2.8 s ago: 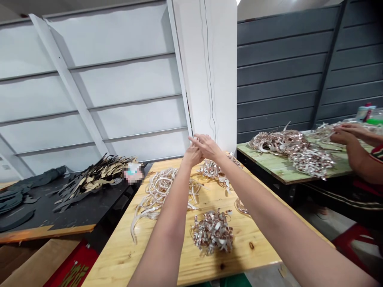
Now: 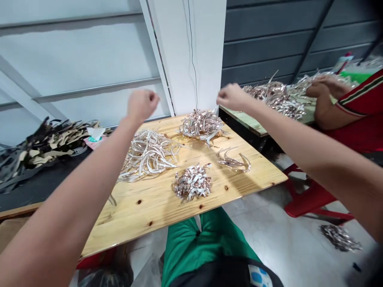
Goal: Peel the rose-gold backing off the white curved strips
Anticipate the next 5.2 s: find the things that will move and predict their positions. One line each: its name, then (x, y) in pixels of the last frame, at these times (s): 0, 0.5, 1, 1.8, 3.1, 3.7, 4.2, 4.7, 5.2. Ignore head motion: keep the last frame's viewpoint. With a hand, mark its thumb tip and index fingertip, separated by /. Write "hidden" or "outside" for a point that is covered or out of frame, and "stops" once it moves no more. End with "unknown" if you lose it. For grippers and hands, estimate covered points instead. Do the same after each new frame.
curved white strip with rose-gold backing: hidden hidden (193, 144) (191, 141) (187, 141) (190, 141) (193, 132) (183, 144) (183, 145)
left hand: (157, 96)/(156, 106) (209, 148)/(210, 155) (202, 146)/(201, 144) (189, 147)/(193, 148) (185, 139)/(190, 149) (190, 141)/(193, 146) (184, 140)/(182, 136) (191, 138)/(196, 147) (191, 140)/(195, 148)
right hand: (219, 100)/(223, 103) (250, 151)/(250, 152) (195, 138)/(201, 139) (201, 140)/(194, 130) (192, 144)/(195, 149) (194, 142)/(198, 148) (201, 130)/(202, 132) (195, 139)/(195, 137) (194, 138)/(195, 143)

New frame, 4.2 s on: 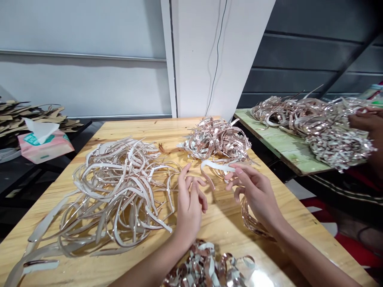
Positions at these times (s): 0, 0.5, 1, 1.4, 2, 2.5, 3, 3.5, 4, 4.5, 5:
curved white strip with rose-gold backing: (214, 166) (194, 189) (194, 191) (196, 194) (193, 194) (196, 194) (196, 194) (200, 197) (195, 191) (217, 195) (218, 195)
left hand: (197, 180)/(192, 168) (214, 182)/(217, 196) (212, 183)/(214, 197) (214, 185)/(223, 189) (212, 184)/(221, 189) (215, 185)/(221, 197) (215, 185)/(218, 202) (214, 187)/(221, 195) (212, 181)/(218, 201) (219, 192)/(218, 206) (219, 194)/(220, 211)
right hand: (235, 169)/(230, 168) (222, 188)/(217, 177) (220, 187)/(217, 191) (221, 185)/(221, 187) (220, 186)/(218, 187) (222, 186)/(224, 190) (220, 189)/(225, 193) (219, 188)/(222, 194) (223, 191)/(224, 194) (219, 199)/(223, 202) (219, 200)/(222, 203)

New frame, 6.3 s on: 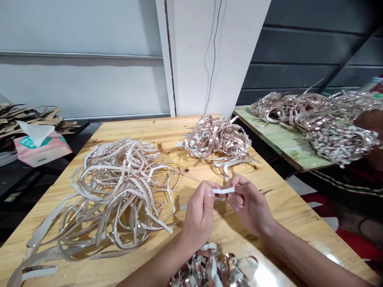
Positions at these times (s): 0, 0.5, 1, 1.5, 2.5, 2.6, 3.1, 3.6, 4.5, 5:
curved white strip with rose-gold backing: (218, 191) (216, 192) (221, 200) (221, 197) (223, 203) (224, 202) (226, 197) (229, 192) (215, 190) (214, 203)
left hand: (210, 189)/(221, 194) (210, 190)/(218, 202) (217, 190)/(220, 209) (214, 186)/(218, 206) (223, 197)/(228, 216) (223, 196)/(228, 215) (220, 190)/(225, 212) (221, 187)/(221, 208) (204, 188)/(218, 192) (219, 191)/(219, 207)
right hand: (233, 188)/(235, 190) (219, 193)/(225, 205) (225, 198)/(233, 209) (234, 187)/(242, 201) (242, 190)/(252, 205) (244, 186)/(253, 201) (249, 176)/(259, 187) (258, 170)/(266, 179) (224, 183)/(229, 199) (220, 196)/(228, 211)

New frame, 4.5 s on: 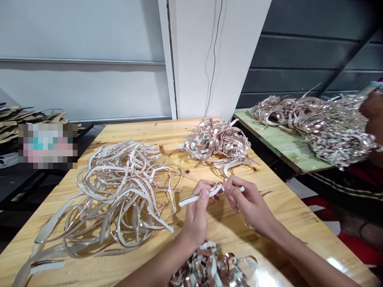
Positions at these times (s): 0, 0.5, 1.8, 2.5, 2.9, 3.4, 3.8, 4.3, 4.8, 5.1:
curved white strip with rose-gold backing: (214, 191) (213, 202) (211, 195) (207, 198) (208, 194) (209, 194) (212, 193) (219, 197) stops
left hand: (204, 188)/(217, 192) (219, 191)/(218, 207) (212, 186)/(220, 198) (211, 190)/(216, 202) (217, 190)/(220, 203) (214, 190)/(221, 201) (214, 188)/(220, 200) (233, 200)/(233, 214) (218, 191)/(233, 219) (219, 193)/(226, 215)
right hand: (223, 184)/(228, 199) (219, 196)/(227, 211) (236, 177)/(246, 183) (217, 192)/(225, 207) (219, 191)/(228, 205) (226, 184)/(237, 196) (232, 177)/(243, 190) (226, 193)/(233, 210) (229, 193)/(235, 208) (228, 189)/(235, 203)

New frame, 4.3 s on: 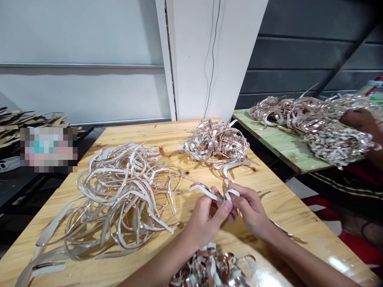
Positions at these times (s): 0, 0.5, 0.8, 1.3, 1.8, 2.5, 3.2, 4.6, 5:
left hand: (232, 200)/(233, 215) (218, 192)/(232, 219) (218, 193)/(226, 216) (215, 189)/(221, 209) (221, 194)/(222, 207) (214, 190)/(224, 211) (220, 193)/(227, 208) (220, 193)/(224, 212) (219, 194)/(225, 212)
right hand: (226, 194)/(233, 211) (228, 194)/(234, 209) (228, 190)/(234, 204) (227, 195)/(233, 212) (230, 193)/(235, 211) (232, 194)/(233, 211) (232, 181)/(238, 196) stops

